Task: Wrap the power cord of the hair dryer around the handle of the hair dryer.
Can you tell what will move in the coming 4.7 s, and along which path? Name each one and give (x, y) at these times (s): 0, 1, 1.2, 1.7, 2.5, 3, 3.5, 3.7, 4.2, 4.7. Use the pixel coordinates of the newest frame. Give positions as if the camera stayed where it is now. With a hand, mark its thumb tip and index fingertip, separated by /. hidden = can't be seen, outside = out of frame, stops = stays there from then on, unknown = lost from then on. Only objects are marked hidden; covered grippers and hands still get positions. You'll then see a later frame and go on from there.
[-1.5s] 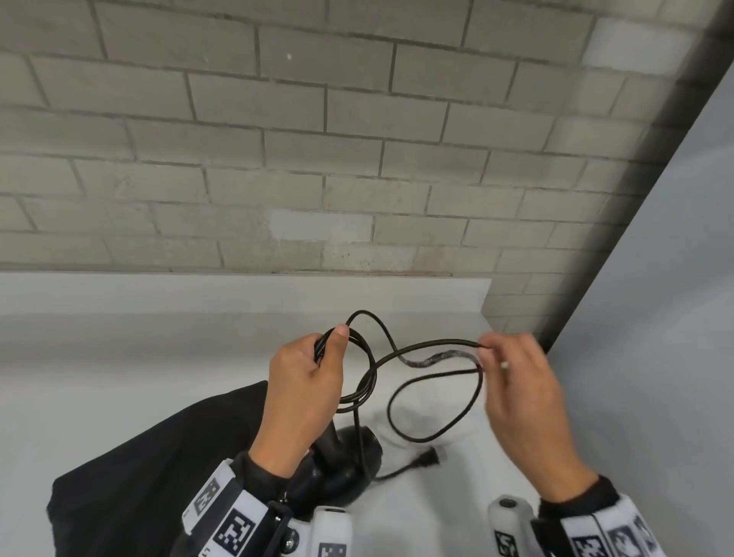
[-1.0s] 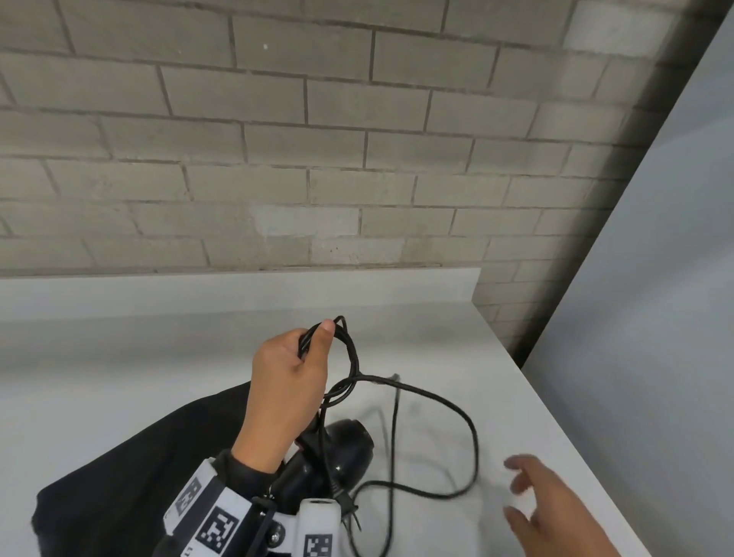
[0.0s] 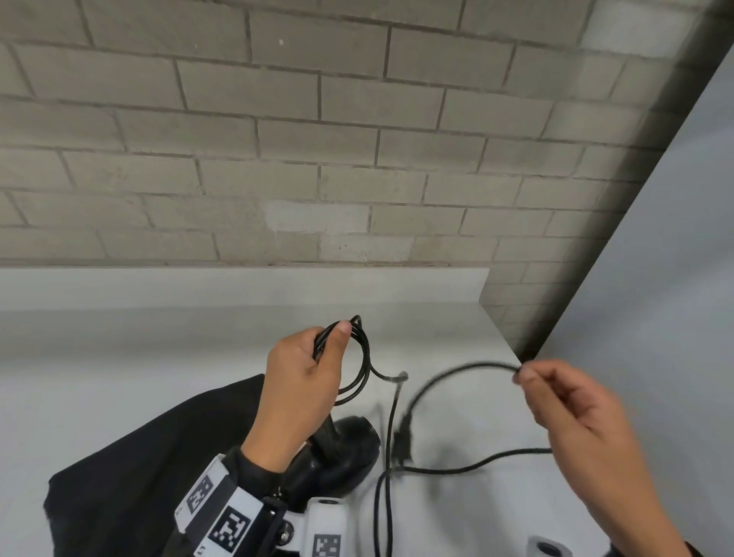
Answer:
black hair dryer with power cord: (335, 453) (353, 457) (353, 459) (357, 460) (357, 457) (353, 454) (353, 456) stops
left hand: (347, 324)/(321, 372) (385, 365)/(362, 384) (368, 364)/(363, 389) (358, 382)/(366, 336) (348, 356)/(356, 355) (348, 340)/(340, 377) (362, 357)/(358, 367) (363, 357)/(362, 365) (352, 347)/(357, 363) (356, 349)/(359, 364)
right hand: (524, 374)/(516, 392) (369, 336)/(364, 340) (348, 334)/(344, 341) (358, 350)/(369, 373) (362, 387)/(365, 381) (380, 372)/(391, 369) (370, 374)/(377, 393) (374, 380)/(381, 413) (379, 447)/(388, 451) (457, 422)/(425, 430)

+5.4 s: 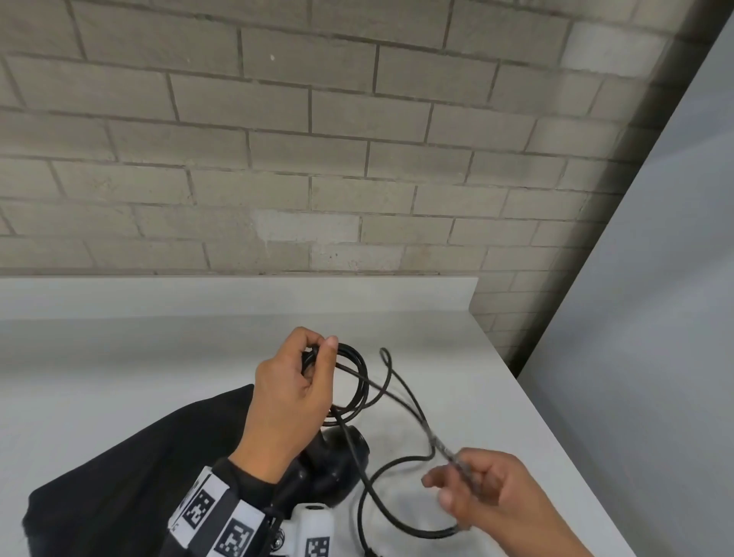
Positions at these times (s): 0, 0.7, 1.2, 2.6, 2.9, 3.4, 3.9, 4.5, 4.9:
black hair dryer with power cord: (329, 459) (333, 460) (328, 458) (318, 464) (319, 467) (318, 469) (327, 476) stops
left hand: (335, 344)/(333, 358) (336, 345)/(333, 360) (329, 338)/(327, 353) (313, 339)/(311, 354) (323, 351)/(318, 361) (323, 354)/(321, 365) (335, 362)/(331, 376) (329, 354)/(331, 365) (332, 364)/(336, 366)
right hand: (433, 501)/(450, 505) (534, 474)/(529, 502) (454, 458)/(483, 414) (459, 489)/(463, 481) (326, 425)/(326, 391) (448, 475)/(456, 483) (409, 523)/(381, 504) (521, 404)/(476, 405) (448, 460)/(437, 465)

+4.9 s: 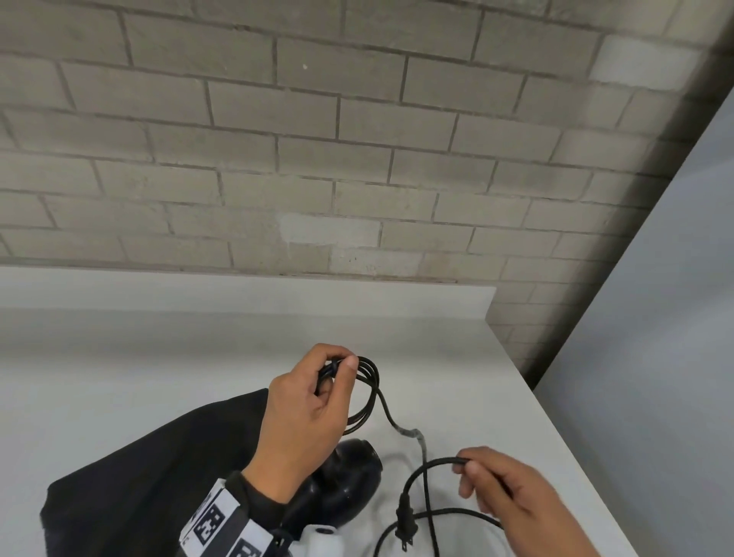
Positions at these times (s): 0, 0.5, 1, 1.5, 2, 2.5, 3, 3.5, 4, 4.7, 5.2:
black hair dryer with power cord: (342, 478) (342, 475) (362, 490) (354, 476) (351, 478) (355, 478) (347, 475) stops
left hand: (354, 365)/(357, 367) (346, 358)/(348, 372) (389, 393)/(375, 399) (358, 376)/(358, 366) (351, 367)/(355, 391) (360, 365)/(357, 368) (358, 367)/(358, 366) (366, 369)/(364, 364) (358, 366)/(357, 357) stops
right hand: (464, 467)/(453, 472) (379, 419)/(378, 418) (376, 343)/(365, 338) (371, 384)/(357, 378) (365, 411)/(388, 383) (363, 403)/(364, 422) (398, 395)/(398, 395) (428, 372)/(413, 378) (363, 457)/(371, 418) (440, 397)/(423, 372) (421, 450)/(438, 410)

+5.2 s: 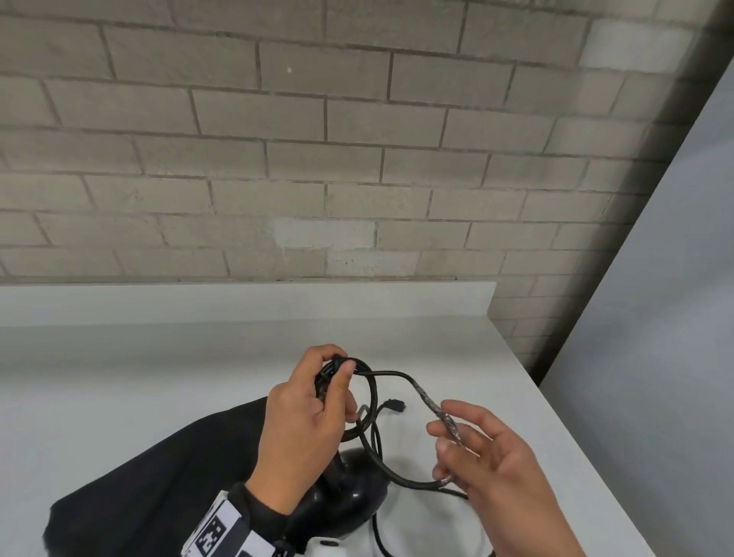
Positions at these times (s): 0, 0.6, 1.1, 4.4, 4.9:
right hand: (420, 456)/(438, 413) (357, 476)/(357, 480) (490, 539)/(472, 472) unknown

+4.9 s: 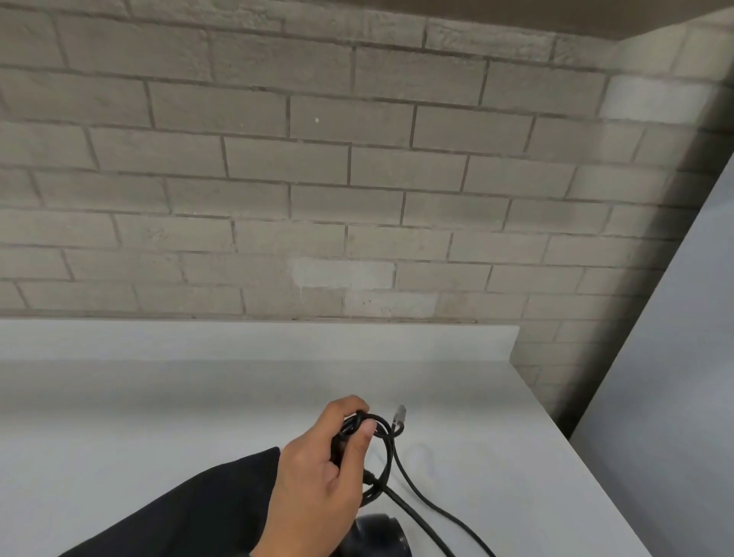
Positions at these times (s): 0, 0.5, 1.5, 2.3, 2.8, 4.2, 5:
black hair dryer with power cord: hidden hidden (367, 556) outside outside outside outside

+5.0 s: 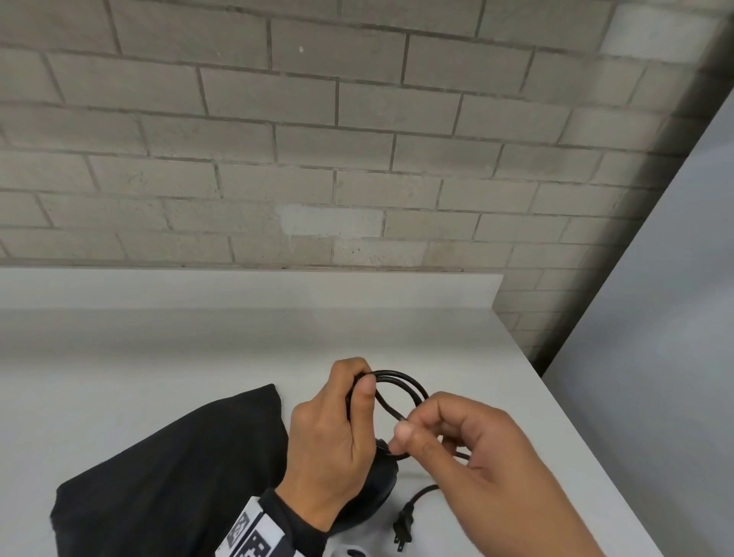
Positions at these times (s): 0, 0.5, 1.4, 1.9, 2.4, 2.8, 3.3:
black hair dryer with power cord: (376, 482) (385, 480) (373, 473) (349, 478) (346, 464) stops
left hand: (368, 377)/(374, 377) (373, 382)/(374, 378) (365, 367)/(362, 371) (349, 350)/(347, 357) (328, 344)/(329, 352) stops
right hand: (395, 428)/(396, 452) (426, 375)/(411, 418) (411, 424)/(408, 382) (360, 478)/(364, 439) (412, 474)/(407, 467) (445, 536)/(473, 532) (506, 531)/(555, 543)

